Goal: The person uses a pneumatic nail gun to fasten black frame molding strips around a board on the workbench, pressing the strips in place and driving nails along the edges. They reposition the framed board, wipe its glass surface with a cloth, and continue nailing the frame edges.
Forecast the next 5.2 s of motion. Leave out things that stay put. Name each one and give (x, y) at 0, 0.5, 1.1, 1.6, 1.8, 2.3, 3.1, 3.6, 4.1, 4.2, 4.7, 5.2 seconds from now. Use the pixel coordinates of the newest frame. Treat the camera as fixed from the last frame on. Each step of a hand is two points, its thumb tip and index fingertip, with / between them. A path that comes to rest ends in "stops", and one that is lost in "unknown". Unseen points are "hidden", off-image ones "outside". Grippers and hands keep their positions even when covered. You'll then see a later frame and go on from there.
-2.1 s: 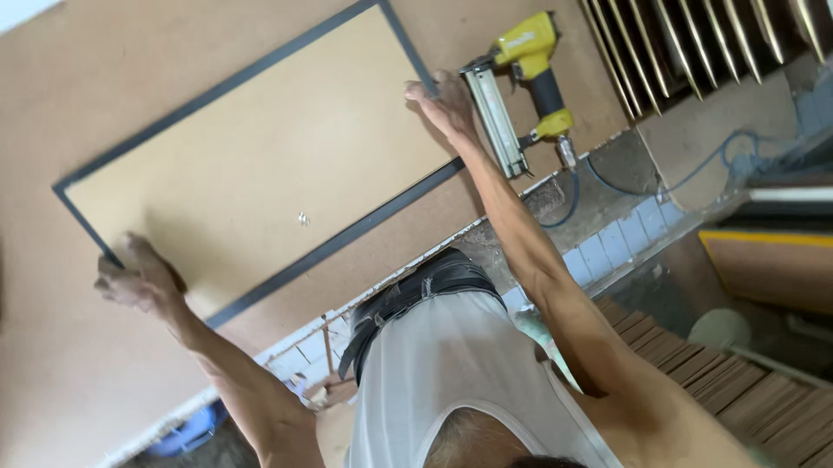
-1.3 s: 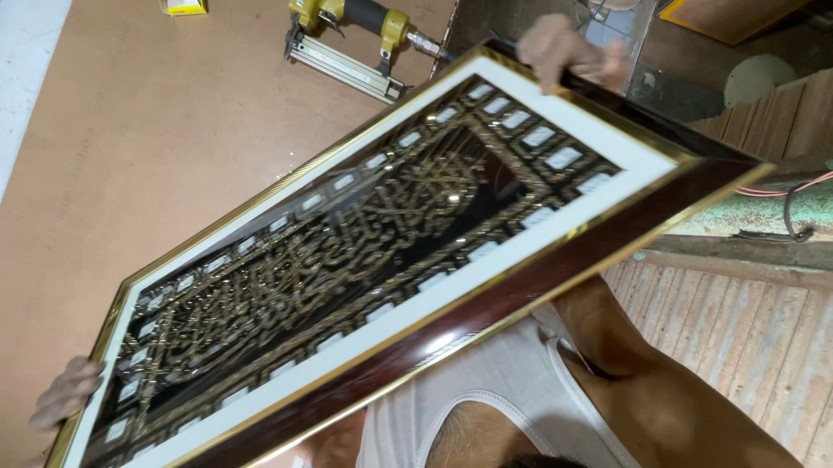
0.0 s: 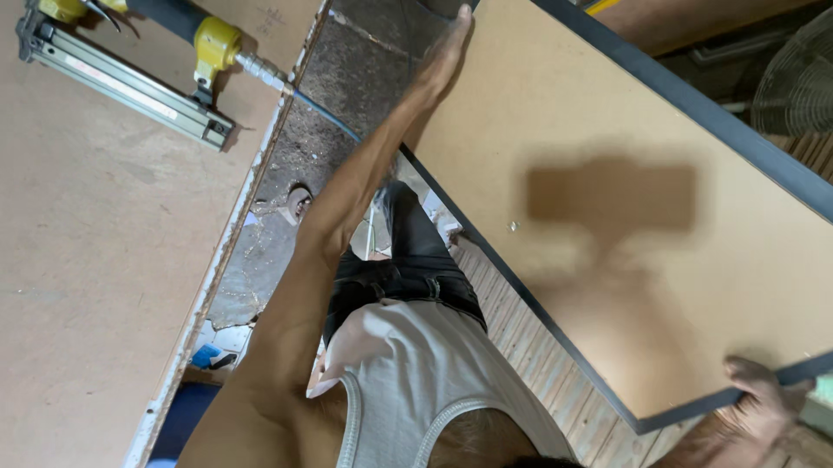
finished gold-trimmed calligraphy picture: (625, 202) outside outside hidden hidden hidden hidden hidden hidden hidden hidden hidden
left hand: (462, 2)/(460, 6) (399, 182)/(382, 184) (404, 178)/(392, 186) (408, 173)/(391, 171) (403, 181)/(388, 175) (390, 213)/(385, 201) outside unknown
right hand: (748, 374)/(754, 366) outside outside unknown

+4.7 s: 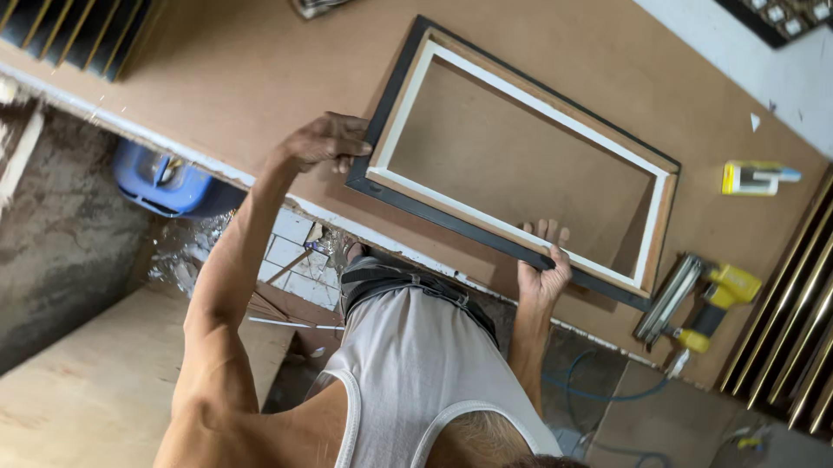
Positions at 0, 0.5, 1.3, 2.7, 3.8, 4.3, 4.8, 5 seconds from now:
black frame with glass and white mat: (521, 162) (532, 179) (499, 190) (463, 189) hidden hidden (527, 186) (506, 192)
plaid cloth: (316, 7) (350, 10) (594, 243) (587, 267) (422, 133) (474, 181) (419, 147) (473, 143)
left hand: (366, 146)/(373, 129) outside (385, 96)/(389, 82) (371, 103)/(375, 90) unknown
right hand: (553, 250)/(571, 226) (517, 305)/(521, 270) (574, 232)/(610, 216) (548, 260)/(587, 280) (419, 158)/(432, 107) (457, 214)/(475, 169) (408, 177)/(426, 127) (459, 164)/(479, 116)

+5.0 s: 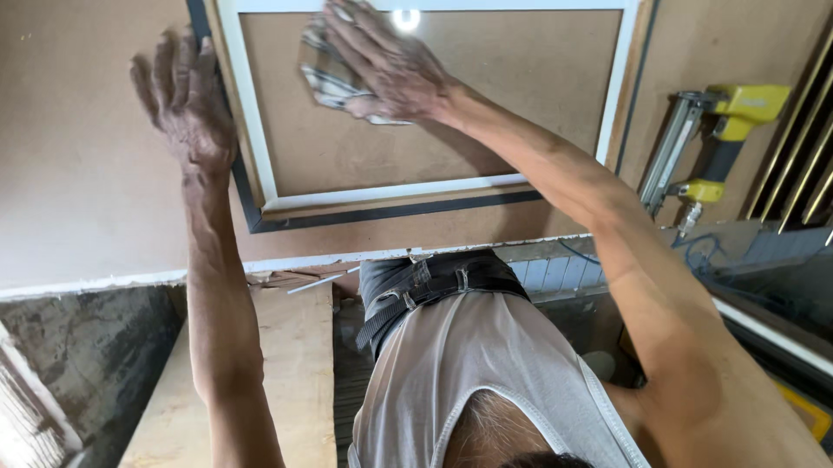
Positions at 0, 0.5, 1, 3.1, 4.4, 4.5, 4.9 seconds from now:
black frame with glass and white mat: (429, 94) (427, 93) (438, 86) (438, 86) (433, 53) (432, 54) (430, 89)
plaid cloth: (349, 68) (550, 124) (386, 67) (27, 48) stops
calligraphy board with tan back: hidden hidden hidden outside (434, 52) (433, 53) (432, 87)
left hand: (210, 67)/(212, 36) (210, 64)/(207, 36) (345, 119)/(319, 64) outside (257, 117)/(226, 85) (258, 115)/(226, 83) (250, 125)/(220, 91)
right hand: (345, 110)/(337, 22) (515, 137)/(567, 102) (392, 73)/(379, 52) outside (604, 114)/(620, 75) (605, 114)/(623, 74) (600, 121)/(627, 80)

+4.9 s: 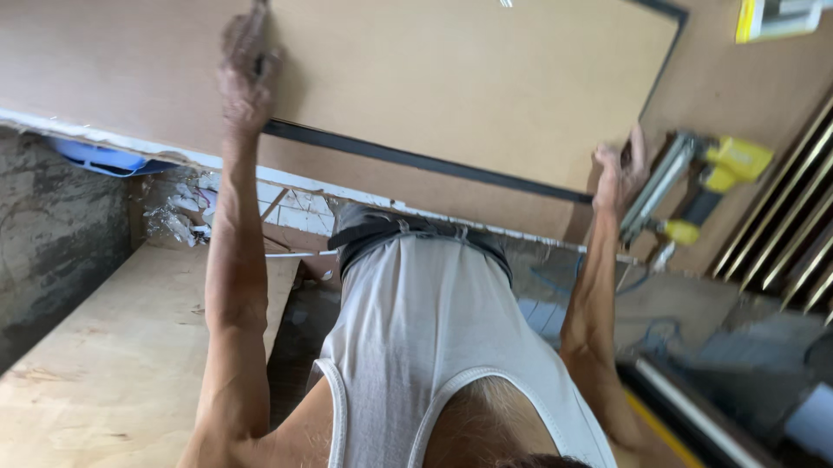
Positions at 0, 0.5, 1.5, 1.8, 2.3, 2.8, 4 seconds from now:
black frame with glass and white mat: (456, 72) (445, 96) (452, 80) (454, 60) (451, 56) (450, 41) (474, 63)
calligraphy board with tan back: (458, 68) (449, 96) (454, 79) (456, 58) (453, 53) (454, 36) (477, 64)
left hand: (279, 45)/(261, 4) (258, 51)/(239, 10) (271, 54)/(244, 11) (286, 55)/(243, 4) (450, 190)/(450, 116) (447, 186)/(444, 117) (559, 61)/outside

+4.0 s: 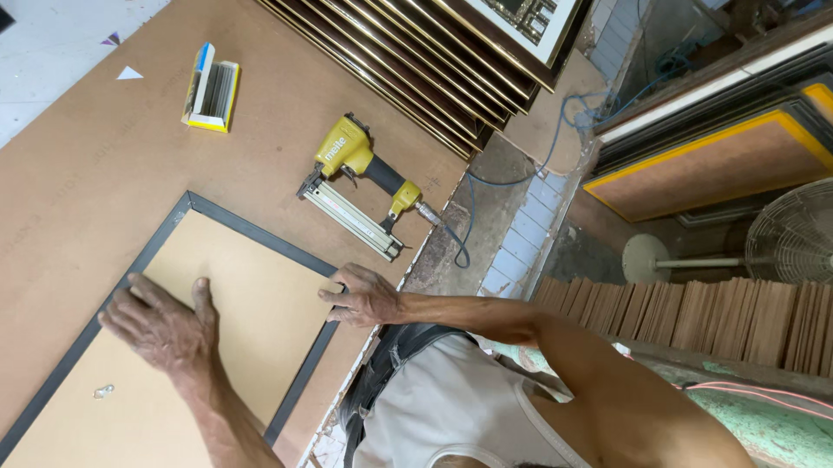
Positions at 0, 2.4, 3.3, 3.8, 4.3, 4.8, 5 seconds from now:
black frame with glass and white mat: (163, 377) (206, 403) stops
calligraphy board with tan back: (163, 377) (207, 405) stops
yellow pneumatic nail gun: (364, 182) (359, 218) (342, 196) (320, 193) (266, 211) (268, 201) (266, 202)
left hand: (201, 276)/(130, 278) (270, 239)/(262, 211) (271, 228)/(257, 210) (270, 225)/(256, 203) (137, 383)/(97, 381) (95, 424)/(78, 433) (95, 427)/(77, 434)
right hand: (332, 319)/(317, 295) (392, 224)/(376, 200) (370, 201)/(351, 177) (352, 208)/(326, 188) (280, 226)/(263, 210) (286, 215)/(271, 201) (284, 217)/(269, 201)

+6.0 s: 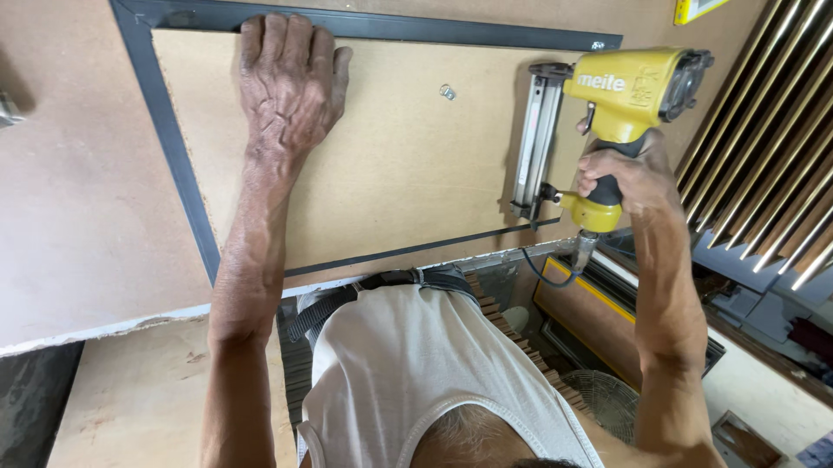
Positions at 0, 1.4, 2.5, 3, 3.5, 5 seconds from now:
yellow pneumatic nail gun: (601, 130) (355, 70) (323, 118) (282, 118) (313, 207) (431, 256)
left hand: (334, 60)/(316, 43) (271, 100)/(209, 24) (270, 153)/(171, 93) (275, 170)/(210, 122) (269, 218)/(212, 187) (316, 247)/(237, 201)
right hand: (585, 164)/(584, 130) (360, 132)/(343, 84) (336, 178)/(312, 121) (307, 182)/(282, 133) (329, 256)/(304, 202) (436, 294)/(421, 256)

